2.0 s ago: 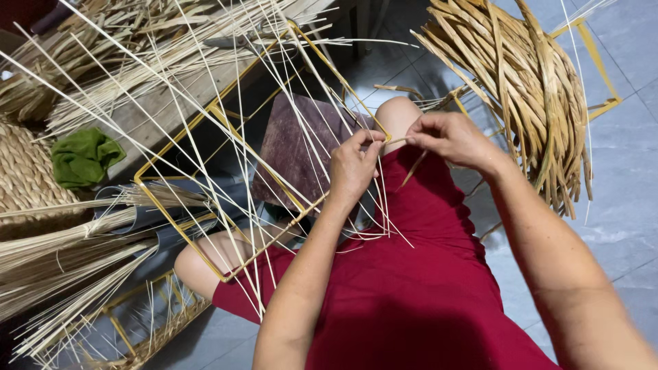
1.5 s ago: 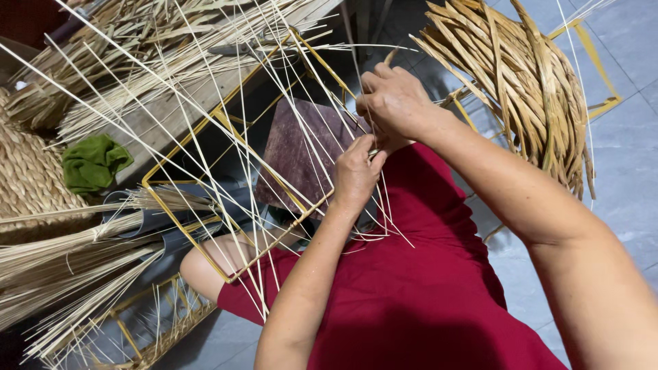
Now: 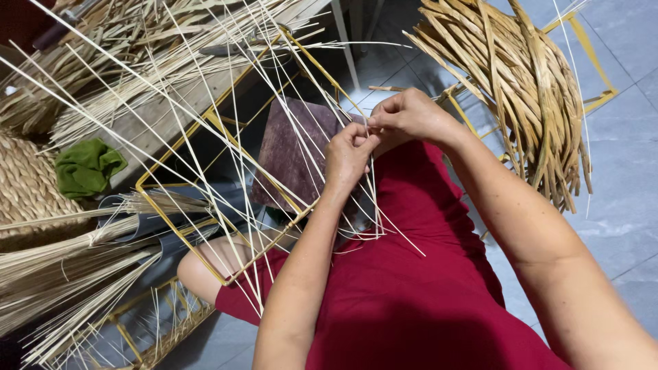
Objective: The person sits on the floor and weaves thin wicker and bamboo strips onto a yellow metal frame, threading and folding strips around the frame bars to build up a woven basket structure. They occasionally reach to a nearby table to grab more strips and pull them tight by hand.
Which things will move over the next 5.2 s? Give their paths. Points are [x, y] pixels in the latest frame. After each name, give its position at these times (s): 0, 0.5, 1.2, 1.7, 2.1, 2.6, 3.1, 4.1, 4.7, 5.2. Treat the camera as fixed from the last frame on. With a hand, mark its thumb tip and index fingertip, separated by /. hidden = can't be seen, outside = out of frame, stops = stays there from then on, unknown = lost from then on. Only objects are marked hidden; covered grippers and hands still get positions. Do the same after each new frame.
thin brown binding strip: [372, 125] [374, 129] [386, 119] [425, 124] [390, 155] hidden hidden [397, 126] [389, 107] [389, 107]
left hand: [378, 137]/[372, 140] [377, 134]/[375, 148] [364, 127]/[367, 129] [396, 137]/[390, 129] [388, 132]/[380, 122] [386, 131]/[376, 118] [381, 120]/[376, 108] [381, 143]/[381, 133] [366, 147]/[366, 129] [314, 200]/[315, 188]
right hand: [372, 119]/[379, 130] [384, 122]/[375, 124] [403, 122]/[391, 118] [456, 117]/[454, 107] [396, 159]/[399, 154] [386, 143]/[386, 133] [383, 132]/[378, 133] [406, 103]/[406, 103] [596, 80]/[588, 76] [579, 80]/[585, 83]

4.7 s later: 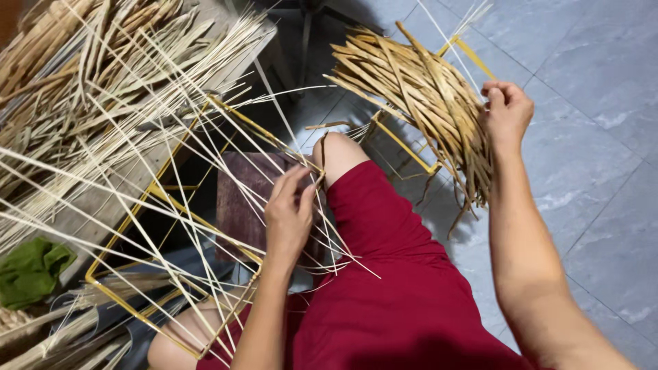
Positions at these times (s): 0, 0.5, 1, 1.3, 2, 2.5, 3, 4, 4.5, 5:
yellow metal frame with white spokes: [200, 226] [205, 225] [215, 212] stops
long thin white reed: [483, 98] [481, 97] [360, 194] [247, 284] outside outside outside hidden hidden hidden
left hand: [311, 186]/[307, 170] [277, 245]/[276, 234] [295, 239]/[287, 220] [248, 267]/[253, 249] outside outside outside [178, 343]/[179, 338] [278, 304]/[273, 284] [290, 279]/[298, 250]
right hand: [489, 86]/[482, 83] [480, 86]/[485, 87] [382, 156]/[377, 152] [314, 228]/[308, 226] [319, 202]/[313, 200] [332, 189]/[325, 187] [332, 198]/[325, 196] [363, 160]/[359, 159] [347, 213]/[337, 211] [361, 188]/[351, 183]

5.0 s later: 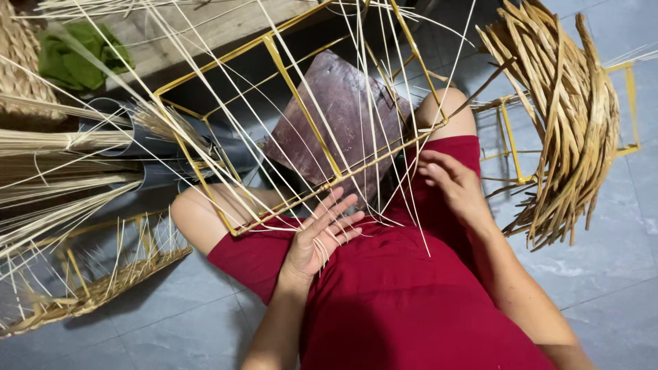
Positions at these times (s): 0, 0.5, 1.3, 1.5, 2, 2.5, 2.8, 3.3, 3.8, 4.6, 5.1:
yellow metal frame with white spokes: [303, 111] [303, 111] [303, 111] [303, 111] [303, 111] [303, 111] [303, 111] [303, 98] stops
flat tan water hyacinth strand: hidden hidden hidden [595, 65] [614, 70] [475, 138] [350, 199] [321, 198] [317, 202] [352, 164] [360, 162]
grey pipe holder with reeds: [144, 149] [144, 149] [144, 149] [144, 149] [144, 149] [144, 149] [144, 149] [144, 149] [144, 149] [144, 149] [157, 145]
left hand: [325, 215]/[339, 192] [326, 213]/[341, 193] [319, 246]/[313, 217] [297, 254]/[295, 229] [244, 253]/[247, 237] [239, 232]/[237, 217] [248, 211]/[256, 203] [259, 196]/[266, 195] [261, 193]/[270, 194] [236, 192]/[243, 186] [129, 133]/[151, 135]
right hand: [431, 168]/[422, 159] [409, 160]/[405, 163] [474, 165]/[464, 162] [575, 116]/[570, 112] [612, 96]/[620, 92] unknown

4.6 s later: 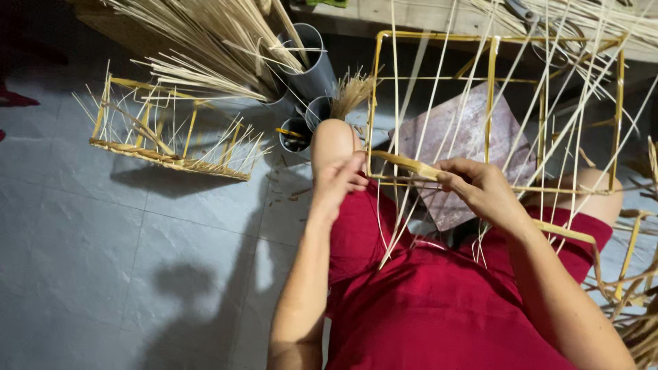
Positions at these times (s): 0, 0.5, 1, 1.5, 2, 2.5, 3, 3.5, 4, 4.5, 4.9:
flat tan water hyacinth strand: [483, 197] [485, 200] [489, 206] [487, 204] [477, 199] [460, 209] [471, 235] [488, 231] [483, 230] [478, 231] [469, 229]
left hand: [351, 159]/[358, 158] [297, 61]/[304, 73] [287, 66]/[288, 70] [333, 157]/[338, 143] [325, 167]/[322, 163] [304, 176]/[308, 169] [341, 187]/[346, 184] [402, 197]/[405, 180] [375, 186]/[379, 169] [370, 183]/[370, 178] [360, 177]/[362, 174]
right hand: [443, 177]/[436, 172] [447, 181]/[441, 177] [447, 186]/[441, 179] [448, 183]/[451, 196] [438, 187]/[447, 188] [417, 197]/[424, 203] [432, 226]/[432, 225] [450, 209]/[450, 191] [441, 197]/[450, 191] [441, 186]/[430, 184] [386, 173]/[384, 167]

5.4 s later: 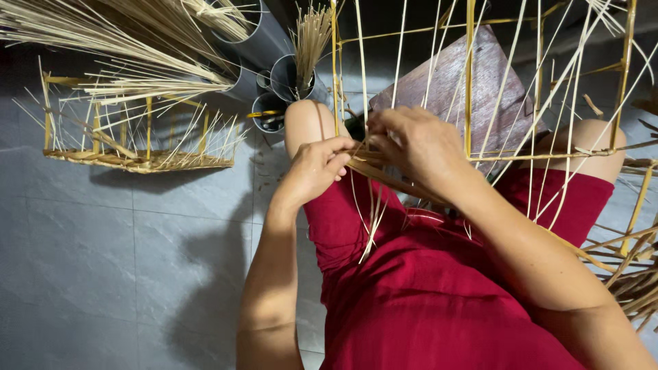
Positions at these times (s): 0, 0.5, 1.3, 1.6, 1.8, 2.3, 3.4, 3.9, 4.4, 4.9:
flat tan water hyacinth strand: [442, 199] [451, 198] [490, 104] [489, 77] [490, 66] [494, 49] [474, 189] [484, 176] [479, 193] [504, 195]
left hand: [349, 156]/[354, 145] [343, 147]/[352, 142] [363, 151]/[362, 146] [357, 148]/[353, 142] [356, 148]/[352, 145] [347, 143]/[350, 142] [358, 146]/[365, 153] [365, 151]/[358, 136] [376, 158]/[374, 155] [362, 148]/[364, 147]
right hand: [373, 141]/[373, 127] [395, 171]/[412, 163] [397, 154]/[400, 138] [379, 132]/[385, 130] [371, 120]/[369, 114] [447, 82]/[445, 90] [423, 176]/[436, 167] [403, 197]/[416, 187] [411, 137]/[405, 114] [384, 148]/[384, 141]

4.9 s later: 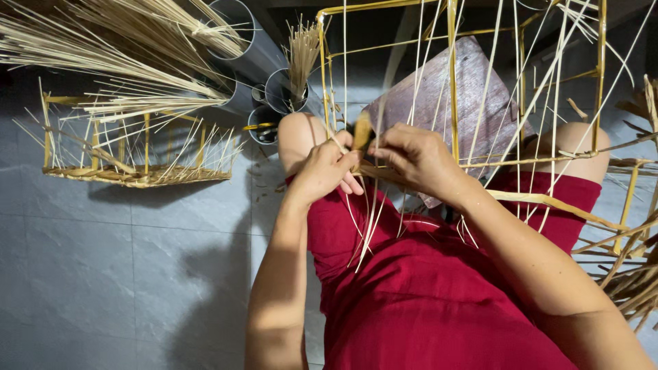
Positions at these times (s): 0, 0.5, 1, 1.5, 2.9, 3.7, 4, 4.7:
flat tan water hyacinth strand: [493, 195] [500, 201] [492, 201] [497, 206] [440, 234] [465, 220] [471, 236] [455, 218]
flat tan water hyacinth strand: hidden hidden hidden hidden outside [463, 210] [493, 244] [483, 251]
left hand: [356, 156]/[358, 155] [372, 159]/[372, 159] [361, 149]/[367, 144] [369, 161]/[364, 139] [340, 158]/[336, 144] [472, 199]/[480, 184] [473, 219]/[480, 221] [451, 220]/[456, 223]
right hand: [377, 154]/[376, 147] [389, 162]/[392, 150] [402, 173]/[405, 167] [446, 206]/[446, 196] outside [505, 259]/[510, 246] [491, 198]/[483, 183] [447, 202]/[429, 192]

